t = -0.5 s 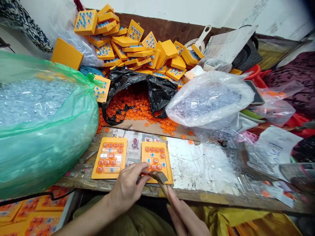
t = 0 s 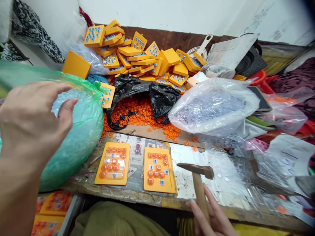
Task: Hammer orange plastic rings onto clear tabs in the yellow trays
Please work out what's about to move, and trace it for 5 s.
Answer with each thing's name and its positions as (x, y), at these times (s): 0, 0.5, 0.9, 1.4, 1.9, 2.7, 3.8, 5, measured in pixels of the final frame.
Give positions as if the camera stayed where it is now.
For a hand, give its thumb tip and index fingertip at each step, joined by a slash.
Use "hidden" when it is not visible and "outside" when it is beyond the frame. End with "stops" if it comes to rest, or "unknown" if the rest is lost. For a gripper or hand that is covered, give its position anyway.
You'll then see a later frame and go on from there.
hammer with wooden handle: (169, 192) (172, 188) (174, 185) (174, 185) (170, 185) (171, 184) (185, 159) (185, 159)
left hand: (83, 111)/(77, 95) (93, 116)/(91, 104) (152, 163)/(155, 166) (151, 166)/(159, 164) (149, 168)/(157, 167) (149, 166)/(155, 157) (156, 165)/(147, 149) (162, 170)/(150, 151)

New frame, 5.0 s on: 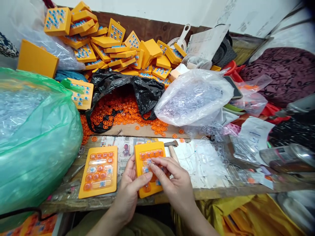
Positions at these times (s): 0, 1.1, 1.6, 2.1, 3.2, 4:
yellow plastic tray: (151, 168) (145, 172) (148, 173) (151, 173) (151, 176) (153, 170)
clear plastic strip: hidden hidden hidden (151, 171) (151, 170) (150, 159)
left hand: (151, 170)/(139, 150) (141, 172)/(132, 158) (145, 172)/(137, 158) (138, 162)/(137, 155) (147, 164)/(141, 153) (143, 159)/(148, 156)
right hand: (152, 165)/(149, 162) (253, 133)/(251, 133) (192, 139)/(194, 137) (163, 161)/(163, 159) (153, 162)/(160, 147) (196, 146)/(198, 144)

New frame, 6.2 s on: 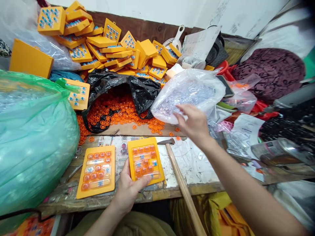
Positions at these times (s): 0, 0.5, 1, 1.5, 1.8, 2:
yellow plastic tray: (145, 162) (145, 161) (144, 160) (143, 166) (143, 170) (130, 175)
left hand: (151, 173)/(141, 158) (150, 172)/(141, 157) (151, 172)/(139, 157) (151, 180)/(135, 167) (148, 186)/(134, 168) (130, 193)/(118, 163)
right hand: (172, 117)/(169, 110) (182, 102)/(178, 97) (153, 160)/(157, 154) (154, 171)/(164, 162) (153, 177)/(161, 158) (136, 174)/(141, 158)

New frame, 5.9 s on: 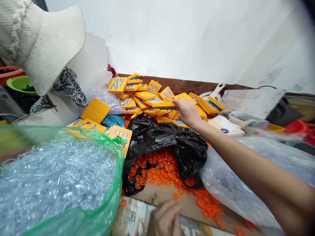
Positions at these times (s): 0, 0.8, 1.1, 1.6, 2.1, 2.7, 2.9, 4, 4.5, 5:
yellow plastic tray: (183, 100) outside stops
right hand: (173, 106)/(172, 101) outside outside outside outside outside outside outside outside outside

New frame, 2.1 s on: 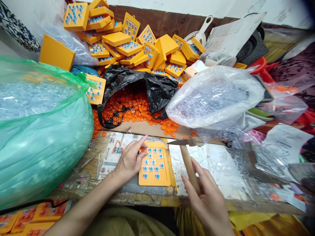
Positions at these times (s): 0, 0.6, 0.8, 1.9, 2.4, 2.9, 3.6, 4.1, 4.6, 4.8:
hammer with wooden handle: (188, 165) (168, 160) (160, 160) (182, 166) (167, 160) (185, 165) (181, 162) (187, 165) stops
left hand: (143, 151)/(149, 136) (147, 151)/(142, 131) (146, 152)/(143, 132) (135, 127)/(138, 125) (151, 150)/(152, 136) (141, 122)/(144, 123) (156, 150)/(160, 138) (153, 145)/(152, 132) (140, 125)/(139, 124) (140, 128)/(142, 127)
right hand: (184, 176)/(188, 158) (174, 177)/(167, 156) (170, 178)/(162, 157) (175, 168)/(183, 156) (173, 176)/(169, 156) (178, 169)/(186, 157) (178, 173)/(181, 157) (181, 175)/(185, 158) (182, 171)/(187, 157) (181, 172)/(187, 157)

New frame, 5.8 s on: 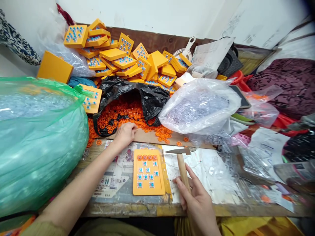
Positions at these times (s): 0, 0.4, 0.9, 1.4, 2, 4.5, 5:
hammer with wooden handle: (183, 170) (183, 171) (175, 177) (180, 176) (185, 175) (183, 175) (177, 181)
left hand: (139, 129)/(137, 129) (140, 140)/(144, 138) (156, 163)/(159, 148) (147, 136)/(149, 135) (148, 143)/(151, 137) (139, 133)/(140, 132) (147, 165)/(149, 157)
right hand: (178, 177)/(184, 164) (179, 180)/(185, 166) (179, 195)/(178, 176) unknown

